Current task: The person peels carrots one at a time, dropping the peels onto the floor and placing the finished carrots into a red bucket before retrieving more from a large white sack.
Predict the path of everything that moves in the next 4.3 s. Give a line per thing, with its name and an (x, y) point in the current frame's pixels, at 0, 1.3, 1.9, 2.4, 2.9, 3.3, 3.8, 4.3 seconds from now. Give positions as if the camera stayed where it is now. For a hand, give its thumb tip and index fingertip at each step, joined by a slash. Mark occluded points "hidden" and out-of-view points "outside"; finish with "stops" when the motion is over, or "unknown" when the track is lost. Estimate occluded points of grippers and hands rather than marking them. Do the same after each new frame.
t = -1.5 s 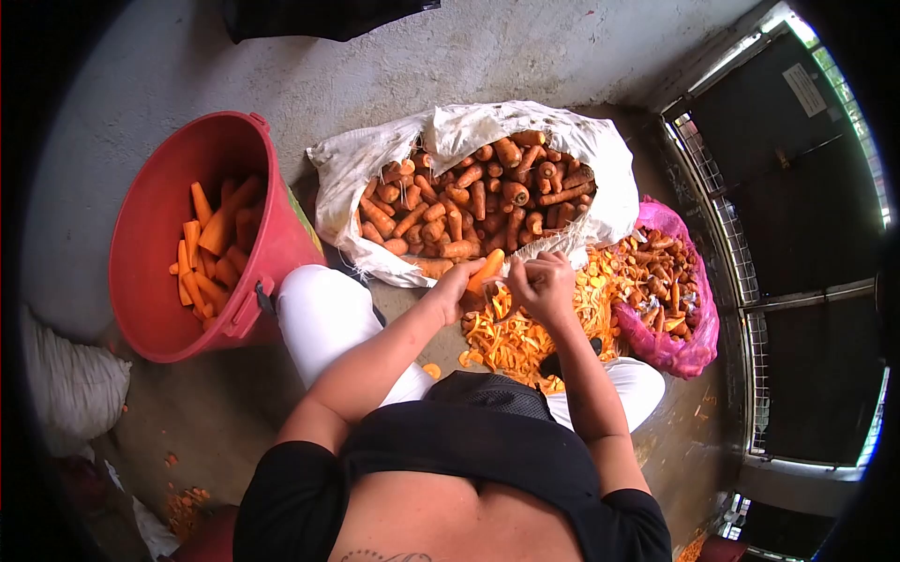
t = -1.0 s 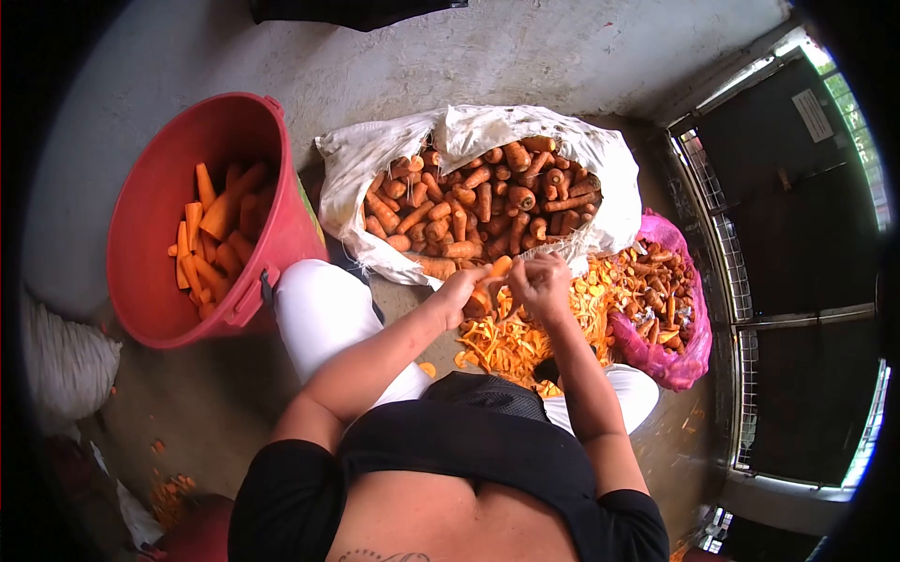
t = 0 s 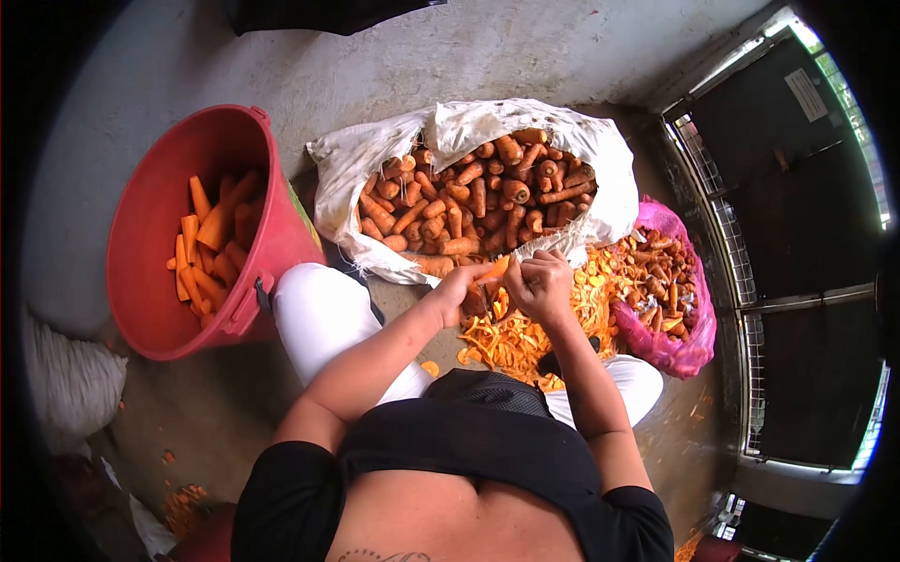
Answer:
thick peeled carrot: (487, 280) (489, 290) (501, 283) (495, 279) (489, 273) (488, 255) (495, 240) (521, 267)
metal vegetable peeler: (494, 296) (513, 263) (554, 289) (509, 297) (595, 290) (547, 275) (551, 279) (524, 302)
red-handled knife: (549, 291) (549, 291) (549, 291) (549, 291) (549, 291) (560, 269) (562, 270) (526, 290)
left hand: (487, 264)/(497, 277) (491, 265)/(504, 281) (506, 258)/(524, 274) (498, 262)/(508, 276) (492, 252)/(502, 266) (491, 240)/(490, 245) (501, 241)/(483, 232) (528, 270)/(510, 257)
right hand: (512, 260)/(523, 285) (533, 245)/(536, 268) (569, 269)/(558, 287) (524, 261)/(531, 283) (611, 279)/(594, 272) (542, 286)/(556, 286) (554, 290)/(565, 289) (547, 271)/(524, 276)

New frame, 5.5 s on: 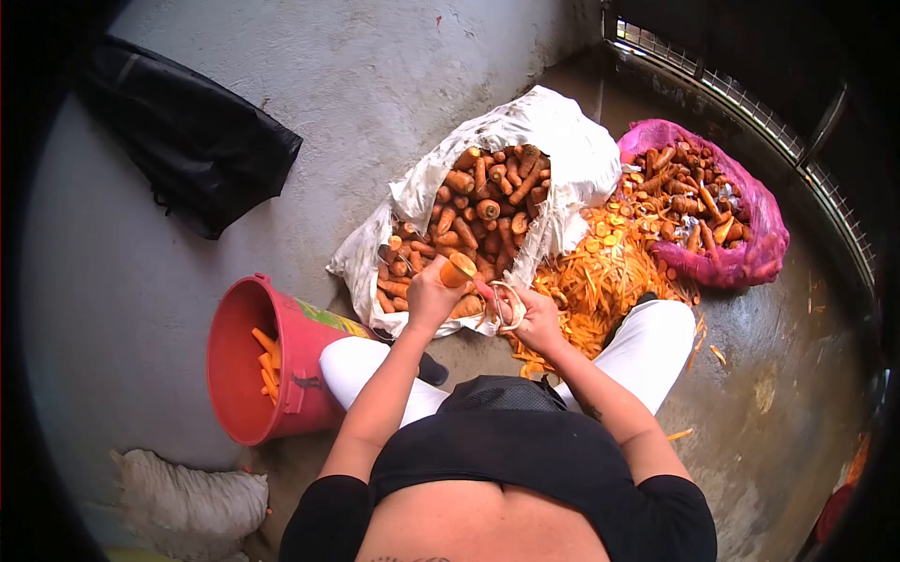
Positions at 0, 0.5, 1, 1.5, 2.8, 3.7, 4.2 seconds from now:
left hand: (468, 276)/(453, 270) (470, 272)/(455, 269) (461, 276)/(449, 268) (456, 277)/(447, 270) (457, 284)/(449, 276) (459, 290)/(454, 281) (469, 295)/(464, 286)

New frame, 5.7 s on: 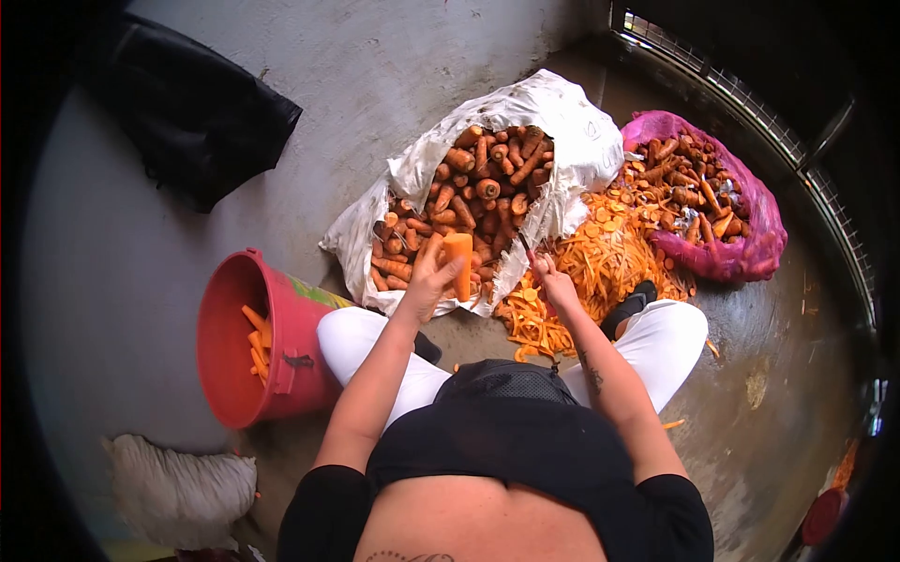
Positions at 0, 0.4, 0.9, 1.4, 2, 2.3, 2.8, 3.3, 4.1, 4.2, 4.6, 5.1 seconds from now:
thick peeled carrot: (458, 264) (426, 261) (189, 313) hidden hidden hidden hidden hidden hidden hidden hidden hidden
metal vegetable peeler: (544, 267) (540, 263) (525, 265) (519, 279) (488, 244) (465, 213) (467, 209) (469, 212) (457, 255) stops
red-handled knife: (529, 253) (524, 251) (512, 255) (508, 265) (485, 234) (463, 207) (465, 201) (456, 203) (441, 241) stops
large tapered carrot: hidden hidden hidden hidden hidden hidden hidden (431, 225) (411, 238) stops
left hand: (464, 257)/(464, 245) (446, 264)/(414, 243) (197, 298)/(172, 307) (377, 256)/(369, 240) (425, 239)/(421, 232) (421, 241)/(417, 230) (415, 240)/(411, 233) (410, 243)/(411, 201) (409, 259)/(404, 237) (406, 255)/(399, 236) stops
right hand: (536, 259)/(537, 259) (531, 258)/(531, 259) (517, 261)/(523, 256) (504, 283)/(514, 289) (478, 248)/(489, 248) (459, 218)/(472, 218) (459, 216)/(466, 214) (458, 227)/(460, 216) (444, 253)/(457, 271) stops

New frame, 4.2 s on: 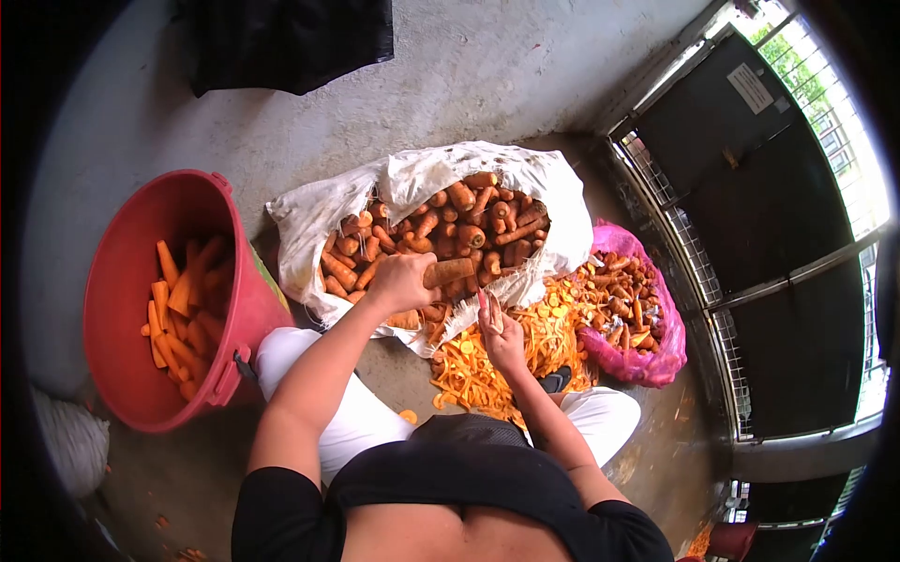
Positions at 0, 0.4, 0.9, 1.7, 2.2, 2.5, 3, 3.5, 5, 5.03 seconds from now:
metal vegetable peeler: (494, 316) (489, 313) (491, 310) (492, 310) (508, 338) (512, 323) (500, 312) (513, 314) (529, 315) (526, 316)
red-handled knife: (482, 295) (469, 291) (471, 285) (483, 286) (514, 315) (547, 266) (522, 258) (522, 297) (560, 336) (560, 336)
large tapered carrot: (444, 273) (442, 273) (444, 270) (447, 273) (445, 265) (453, 271) (451, 267) (455, 261) (453, 300) (453, 302)
left hand: (436, 289)/(433, 265) (422, 284)/(428, 262) (423, 282)/(428, 263) (433, 283)/(428, 270) (449, 279)/(446, 263) (453, 283)/(451, 267) (450, 278)/(448, 265) (455, 278)/(450, 266) (452, 274)/(470, 291) (452, 277)/(469, 293)
right hand: (485, 309)/(482, 328) (479, 307)/(476, 322) (481, 304)/(481, 327) (482, 306)/(479, 327) (502, 339)/(504, 342) (500, 315)/(500, 304) (488, 309)/(489, 294) (507, 314)/(510, 327) (546, 304)/(534, 314) (543, 302)/(531, 316)

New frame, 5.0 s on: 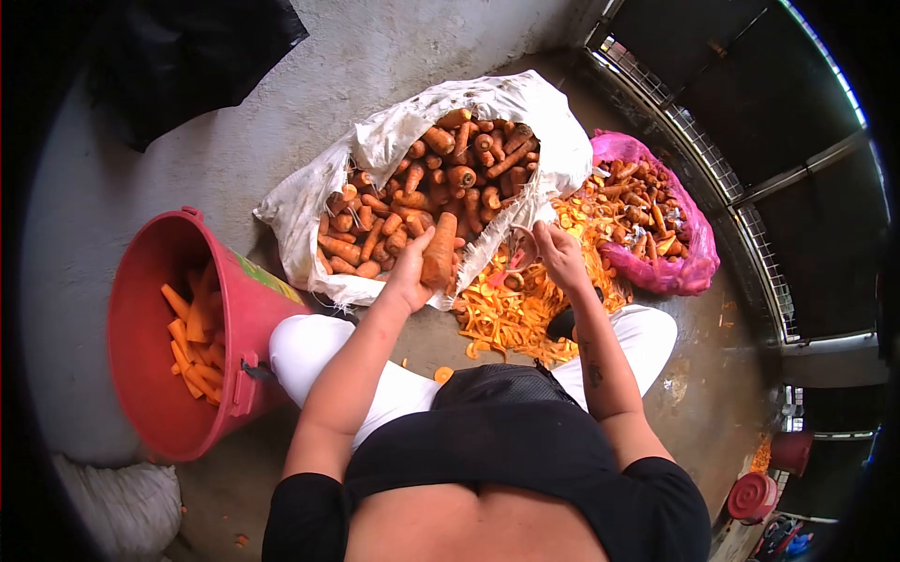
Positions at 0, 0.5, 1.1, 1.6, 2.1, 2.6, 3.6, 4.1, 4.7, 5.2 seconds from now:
metal vegetable peeler: (520, 246) (464, 288) (451, 291) (455, 268) (503, 203) (458, 289) (494, 232) (453, 293) (443, 286) (509, 210)
large tapered carrot: (439, 250) (436, 275) (435, 275) (437, 287) (443, 270) (442, 270) (444, 266) (438, 273) (435, 264) (442, 266)
left hand: (430, 225)/(455, 236) (431, 247)/(452, 249) (426, 249)/(445, 256) (431, 256)/(455, 269) (437, 244)/(458, 254) (434, 244)/(453, 248) (436, 239)/(456, 248) (431, 250)/(447, 255) (426, 244)/(444, 249) (435, 243)/(458, 251)
right hand: (534, 227)/(527, 244) (465, 242)/(482, 261) (449, 244)/(468, 262) (461, 228)/(477, 249) (519, 185)/(520, 208) (462, 244)/(478, 265) (509, 212)/(508, 240) (454, 251)/(472, 270) (443, 242)/(459, 260) (527, 192)/(528, 217)

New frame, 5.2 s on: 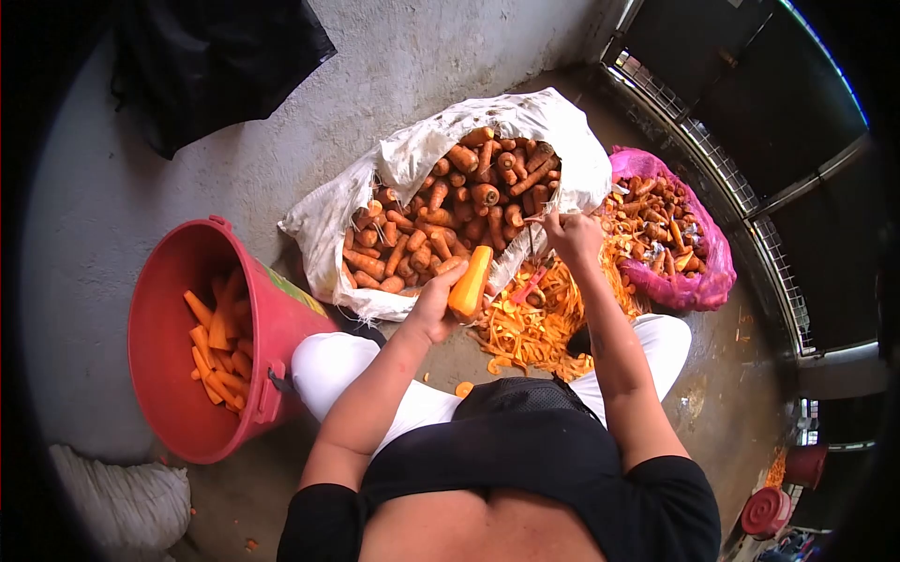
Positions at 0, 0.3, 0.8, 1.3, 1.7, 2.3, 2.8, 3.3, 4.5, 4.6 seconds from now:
metal vegetable peeler: (534, 229) (488, 303) (495, 266) (526, 276) (486, 302) (533, 241) (483, 297) (472, 302) (480, 304) (481, 303)
right hand: (552, 212)/(553, 235) (490, 261)/(503, 280) (504, 235)/(511, 259) (536, 239)/(538, 263) (489, 260)/(504, 279) (545, 218)/(554, 233) (487, 254)/(504, 275) (475, 261)/(495, 281) stops

